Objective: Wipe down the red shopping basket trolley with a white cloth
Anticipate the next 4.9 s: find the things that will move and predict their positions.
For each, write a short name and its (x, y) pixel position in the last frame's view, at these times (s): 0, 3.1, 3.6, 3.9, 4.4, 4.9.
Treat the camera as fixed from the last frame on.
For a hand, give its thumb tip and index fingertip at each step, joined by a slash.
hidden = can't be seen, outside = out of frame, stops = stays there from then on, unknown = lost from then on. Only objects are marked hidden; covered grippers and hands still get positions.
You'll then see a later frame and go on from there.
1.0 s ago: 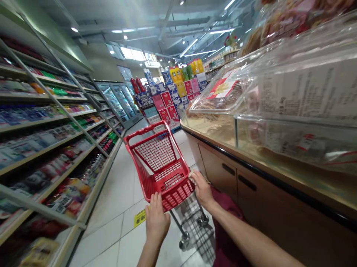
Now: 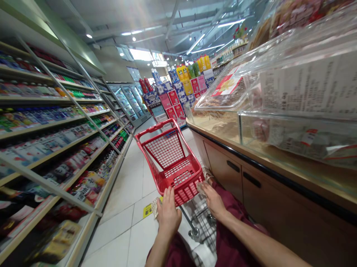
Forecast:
red shopping basket trolley: (172, 165) (184, 139) (184, 139) (158, 172) (158, 167) (162, 159)
white cloth: (200, 187) hidden hidden (173, 189) (176, 191) (164, 181)

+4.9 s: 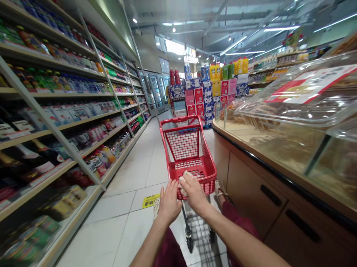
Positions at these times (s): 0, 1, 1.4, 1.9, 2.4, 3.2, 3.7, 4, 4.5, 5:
red shopping basket trolley: (187, 160) (190, 156) stops
white cloth: (184, 185) (203, 179) (197, 183) (192, 184) (198, 185) (221, 173) (219, 172) (214, 175) (215, 175) (221, 169)
left hand: (175, 202)/(178, 183) (181, 200)/(183, 183) (185, 200)/(186, 183) (188, 198)/(190, 183) (189, 198)/(191, 182) (191, 200)/(192, 181) stops
right hand: (190, 188)/(183, 180) (206, 184)/(199, 177) (201, 179)/(195, 176) (194, 188)/(189, 177) (207, 186)/(198, 179) (222, 177)/(216, 175) (220, 178)/(213, 170) (216, 179)/(208, 174) (220, 179)/(213, 172) (224, 176)/(215, 168)

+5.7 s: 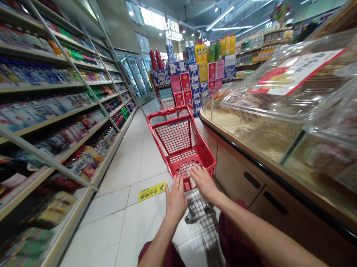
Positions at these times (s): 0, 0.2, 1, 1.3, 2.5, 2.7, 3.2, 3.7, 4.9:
white cloth: (193, 178) (201, 173) (198, 175) (203, 171) (205, 169) (192, 177) (188, 173) (182, 178) (183, 180)
left hand: (181, 198)/(182, 178) (181, 198)/(182, 178) (180, 199)/(182, 178) (180, 199)/(182, 179) (180, 199)/(183, 179) (180, 198)/(183, 179) (187, 184)/(187, 170) (180, 179)/(184, 172) (183, 183)/(188, 175)
right hand: (203, 178)/(193, 169) (206, 175)/(198, 165) (203, 176)/(196, 166) (205, 174)/(198, 165) (206, 172)/(199, 164) (199, 177)/(192, 170) (191, 178)/(187, 165) (201, 171)/(199, 160) (199, 177)/(195, 165)

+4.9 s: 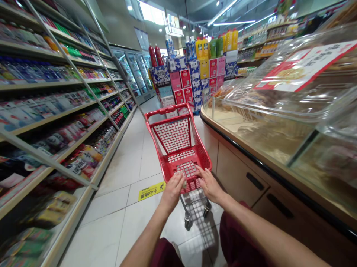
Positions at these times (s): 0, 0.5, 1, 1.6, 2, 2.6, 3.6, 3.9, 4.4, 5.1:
red shopping basket trolley: (180, 151) (178, 154) (176, 153) (165, 162) (161, 166) (162, 165) (165, 166) stops
white cloth: (183, 182) (180, 185) (194, 185) (197, 186) (183, 180) (183, 175) (191, 160) (216, 150) (203, 156) (203, 156)
left hand: (183, 185)/(188, 177) (176, 185)/(183, 180) (190, 188)/(195, 185) (193, 186)/(199, 182) (182, 183)/(186, 176) (177, 173)/(181, 163) (156, 177)/(153, 166) (155, 179)/(154, 167) (157, 181)/(156, 167) (161, 182)/(160, 167)
right hand: (199, 179)/(195, 166) (196, 181)/(192, 167) (205, 173)/(199, 169) (202, 170)/(198, 164) (197, 185)/(193, 183) (188, 181)/(188, 163) (196, 160)/(190, 157) (210, 153)/(205, 151) (205, 158)/(198, 154) (199, 161)/(193, 154)

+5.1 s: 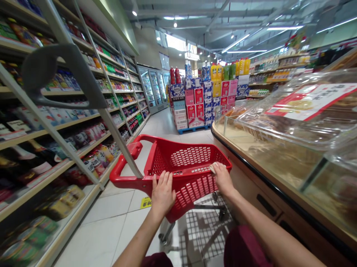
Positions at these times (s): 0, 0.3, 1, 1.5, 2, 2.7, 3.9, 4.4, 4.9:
white cloth: (213, 169) (190, 172) (186, 171) (205, 169) (214, 169) (222, 170) (224, 170) (227, 169) (222, 170)
left hand: (173, 188)/(173, 174) (156, 187)/(158, 174) (139, 181)/(135, 167) (149, 180)/(143, 166) (166, 187)/(168, 174) (166, 189)/(167, 175) (166, 189)/(167, 177) stops
right hand: (209, 173)/(203, 166) (193, 176)/(186, 171) (182, 171)/(178, 171) (201, 170)/(197, 168) (215, 171)/(210, 167) (221, 176)/(216, 167) (226, 175)/(222, 166) (225, 174)/(218, 166) (223, 175)/(216, 167)

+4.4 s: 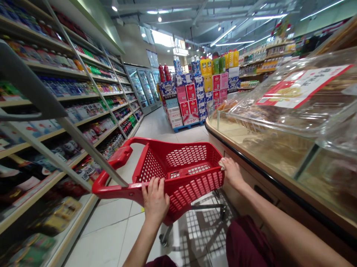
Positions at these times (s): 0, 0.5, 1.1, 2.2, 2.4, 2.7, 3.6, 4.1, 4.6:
white cloth: (222, 164) (217, 166) (209, 169) (202, 173) (210, 170) (220, 164) (224, 162) (210, 167) (190, 176)
left hand: (163, 193)/(163, 179) (164, 192)/(163, 180) (164, 193)/(164, 179) (167, 190)/(163, 179) (169, 190)/(163, 179) (170, 190)/(164, 178) (163, 196)/(165, 177) stops
right hand: (220, 169)/(213, 161) (218, 170)/(211, 163) (216, 174)/(208, 165) (215, 176)/(205, 167) (215, 174)/(208, 165) (219, 171)/(212, 163) (228, 167)/(222, 159) (215, 173)/(206, 165) (201, 177)/(191, 169)

